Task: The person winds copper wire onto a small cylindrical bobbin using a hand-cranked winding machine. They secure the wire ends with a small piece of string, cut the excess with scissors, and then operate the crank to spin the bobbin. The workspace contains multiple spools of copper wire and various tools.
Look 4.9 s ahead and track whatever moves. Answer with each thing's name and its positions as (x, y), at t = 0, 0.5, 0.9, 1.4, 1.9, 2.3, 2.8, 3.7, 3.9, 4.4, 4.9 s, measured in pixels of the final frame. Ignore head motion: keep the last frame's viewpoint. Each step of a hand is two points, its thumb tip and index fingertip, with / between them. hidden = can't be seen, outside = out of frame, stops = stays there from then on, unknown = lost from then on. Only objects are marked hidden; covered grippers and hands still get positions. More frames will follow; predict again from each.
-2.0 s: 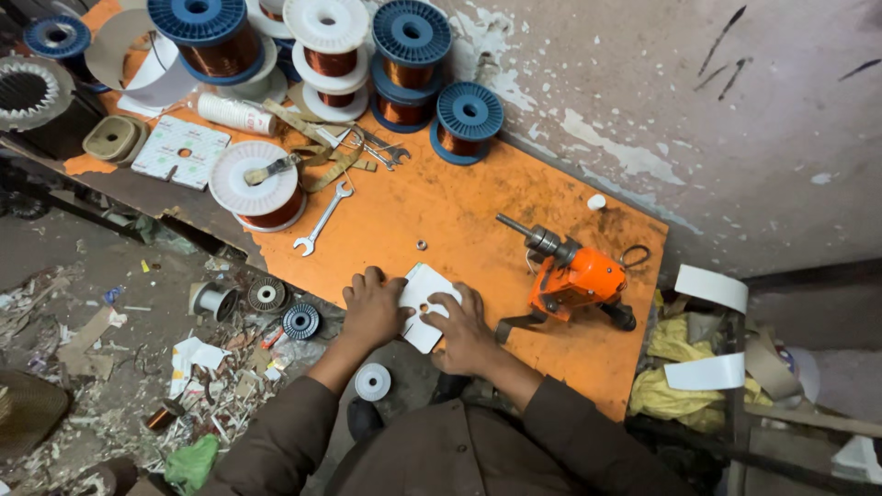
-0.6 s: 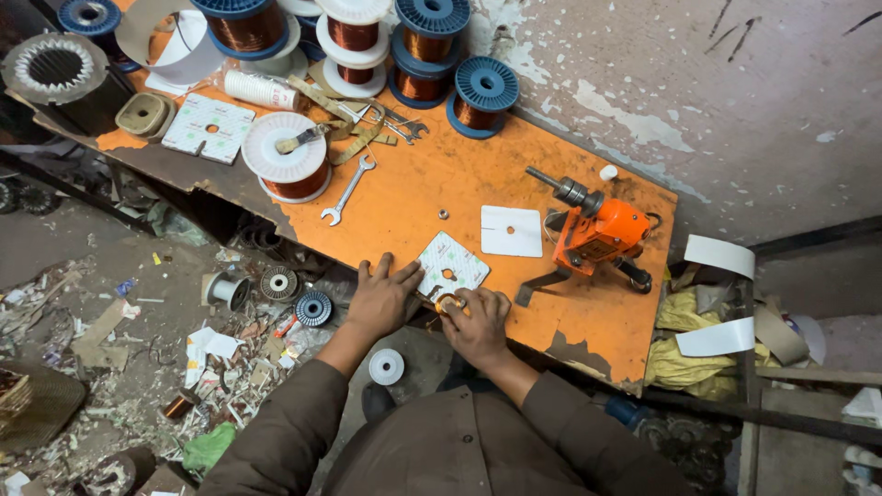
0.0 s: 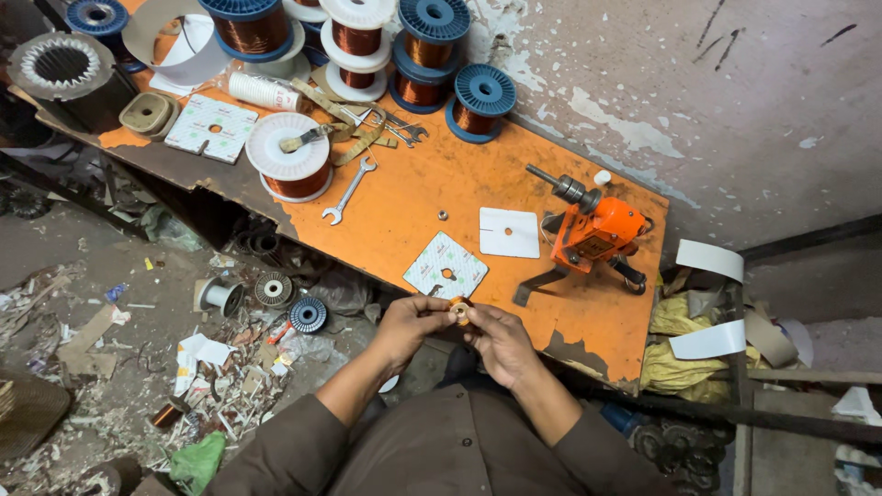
small copper wire coil: (459, 310) (466, 325) (477, 337) (489, 350) (496, 361) (502, 375) (491, 370) (500, 367) stops
small white cylindrical bobbin: (460, 313) (465, 330) (475, 339) (489, 353) (495, 358) (501, 364) hidden hidden hidden hidden hidden
left hand: (451, 318)/(453, 309) (454, 331)/(454, 320) (466, 351)/(467, 327) (457, 372)/(476, 334) (479, 372)/(481, 351) (483, 383)/(484, 359) (476, 375)/(464, 358) (489, 388)/(483, 350) (486, 388)/(478, 339) (487, 392)/(479, 338) (490, 384)/(487, 348)
right hand: (474, 310)/(464, 307) (478, 327)/(472, 320) (497, 344)/(482, 322) (499, 351)/(488, 343) (501, 372)/(512, 347) (502, 387)/(515, 357) (494, 383)/(512, 363) (506, 380)/(524, 360) stops

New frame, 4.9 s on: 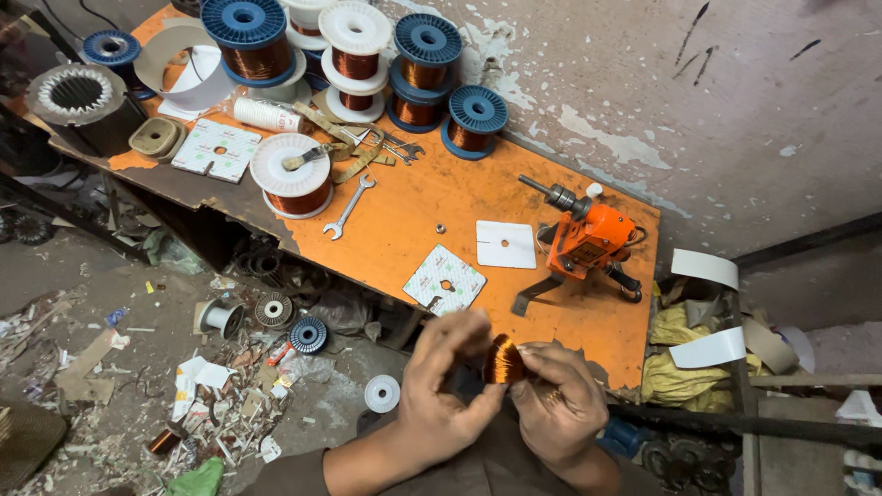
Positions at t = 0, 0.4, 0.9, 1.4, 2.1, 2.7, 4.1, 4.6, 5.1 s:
small copper wire coil: (503, 361) (506, 362) (506, 365) (506, 362) (510, 362) (513, 363) (522, 380) stops
small white cylindrical bobbin: hidden hidden hidden hidden (501, 350) (505, 348) (502, 369) stops
left hand: (498, 382)/(493, 345) (499, 382)/(494, 346) (498, 383)/(492, 347) (495, 382)/(482, 340) (501, 372)/(491, 343) (502, 373)/(481, 345) (492, 355)/(488, 354) (491, 355)/(484, 359) (495, 361)/(487, 366)
right hand: (511, 377)/(529, 355) (510, 375)/(528, 354) (506, 379)/(524, 357) (510, 378)/(527, 358) (510, 375)/(526, 352) (513, 374)/(530, 354) (513, 368)/(515, 355) (506, 367)/(509, 352) (506, 368)/(507, 353)

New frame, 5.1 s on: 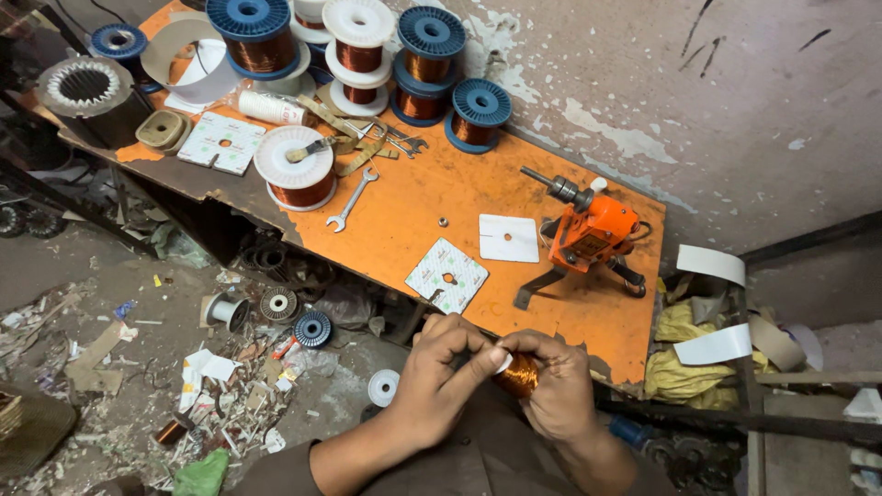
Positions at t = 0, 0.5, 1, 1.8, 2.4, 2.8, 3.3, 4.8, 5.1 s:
small copper wire coil: (517, 373) (510, 376) (514, 372) (513, 338) (508, 333) (494, 333) (487, 343) (417, 309) (432, 312)
small white cylindrical bobbin: (502, 362) (493, 365) (493, 360) (451, 312) (447, 278) stops
short piece of white string: hidden hidden hidden hidden hidden hidden hidden (647, 256) (706, 268)
left hand: (493, 356)/(485, 361) (489, 345)/(484, 359) (479, 353)/(473, 339) (441, 307)/(447, 309) (494, 338)/(492, 299) (487, 336)/(488, 321) (483, 341)/(485, 330) (407, 303)/(405, 296) (424, 309)/(424, 301)
right hand: (506, 364)/(507, 349) (498, 369)/(499, 351) (508, 356)/(502, 347) (509, 331)/(503, 322) (508, 333)/(510, 328) (499, 336)/(499, 332) (502, 345)/(493, 346) (662, 252)/(660, 251) (747, 260)/(748, 265)

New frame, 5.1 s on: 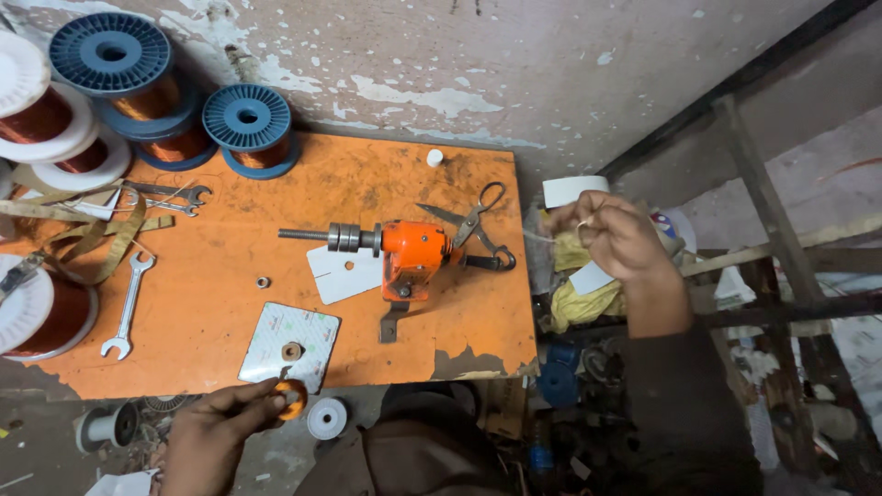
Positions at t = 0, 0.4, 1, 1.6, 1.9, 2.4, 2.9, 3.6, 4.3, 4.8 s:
small copper wire coil: (288, 398) (320, 396) (332, 390) (336, 384) (343, 386) (334, 394) (335, 401) (339, 400) (315, 344) (314, 346)
short piece of white string: (554, 237) (486, 314) (354, 413) (343, 395) hidden hidden hidden hidden (361, 369) (362, 373)
left hand: (274, 404)/(275, 387) (314, 401)/(313, 387) (323, 397)/(320, 378) (330, 408)/(317, 388) (325, 424)/(316, 391) (328, 426)/(281, 398) (330, 453)/(290, 468) (321, 439)/(316, 425) (306, 341)/(301, 342) (317, 342)/(313, 332)
right hand: (589, 215)/(590, 224) (493, 315)/(480, 307) (347, 409)/(349, 400) (346, 388)/(349, 379) (372, 376)/(357, 375) (358, 388)/(353, 388) (366, 391)/(362, 396) (371, 391)/(366, 401) (323, 329)/(319, 338) (317, 346)/(318, 338)

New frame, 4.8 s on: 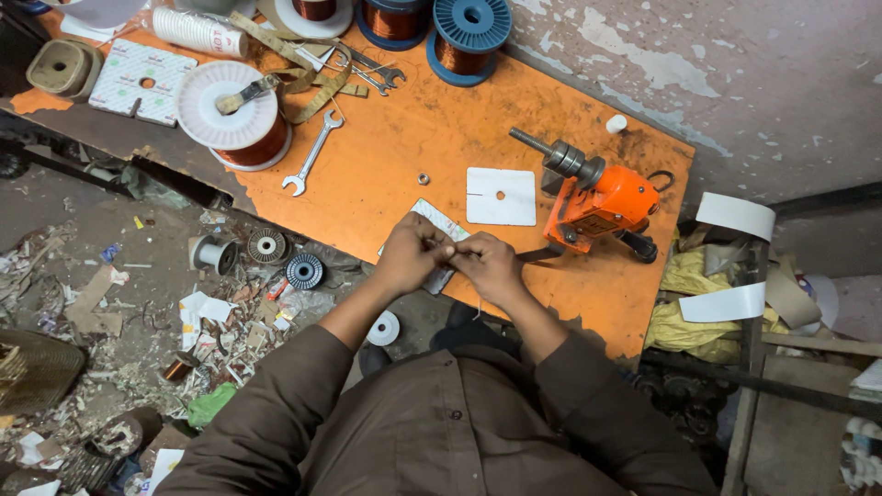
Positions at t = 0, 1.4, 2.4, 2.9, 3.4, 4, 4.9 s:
small copper wire coil: (445, 254) (465, 263) (463, 256) (463, 253) (457, 244) (463, 251) (466, 256)
short piece of white string: (478, 296) (489, 296) (490, 293) (488, 291) (486, 301) (483, 241) (476, 268)
left hand: (450, 251)/(449, 241) (475, 252)/(470, 257) (463, 243)/(464, 246) (467, 243)/(461, 243) (448, 234)/(446, 240) (452, 216)/(453, 226) (462, 222)/(463, 229)
right hand: (448, 255)/(450, 248) (470, 248)/(480, 238) (465, 241)/(461, 254) (464, 237)/(457, 248) (464, 239)/(464, 243) (514, 227)/(498, 241) (492, 233)/(484, 253)

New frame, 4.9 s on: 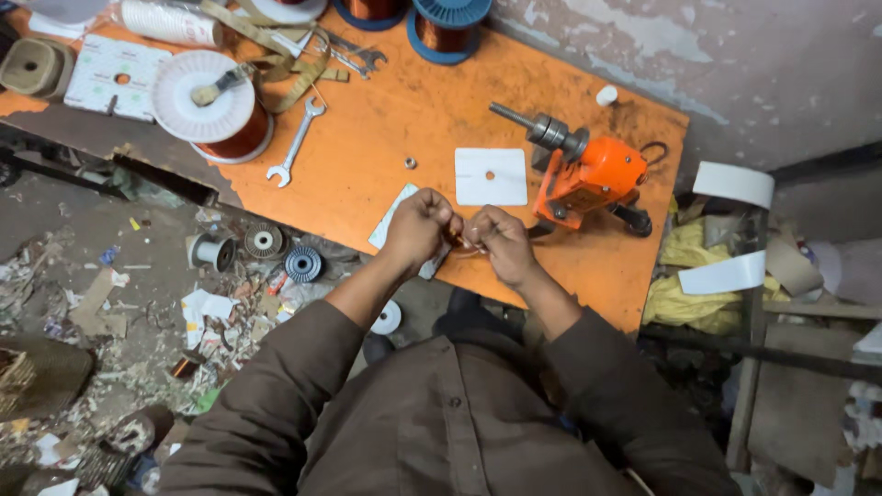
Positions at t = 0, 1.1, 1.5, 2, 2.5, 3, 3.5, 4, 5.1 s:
small copper wire coil: (456, 237) (447, 247) (444, 251) hidden hidden hidden hidden (448, 226) hidden
short piece of white string: (467, 248) (447, 233) (447, 233) (465, 251) (455, 239) (454, 238) (458, 238) (451, 226) (475, 245)
left hand: (451, 203)/(453, 210) (442, 221)/(439, 205) (441, 219)/(438, 214) (449, 233)/(421, 204) (450, 232)/(424, 198) (452, 234)/(457, 215) (454, 235)/(456, 227) (431, 216)/(422, 214) (460, 265)/(456, 257)
right hand: (480, 212)/(474, 232) (448, 237)/(454, 215) (439, 229)/(437, 224) (453, 229)/(452, 231) (454, 236)/(458, 230) (453, 232)/(461, 225) (456, 231)/(465, 226) (464, 229)/(476, 228) (503, 205)/(499, 233)

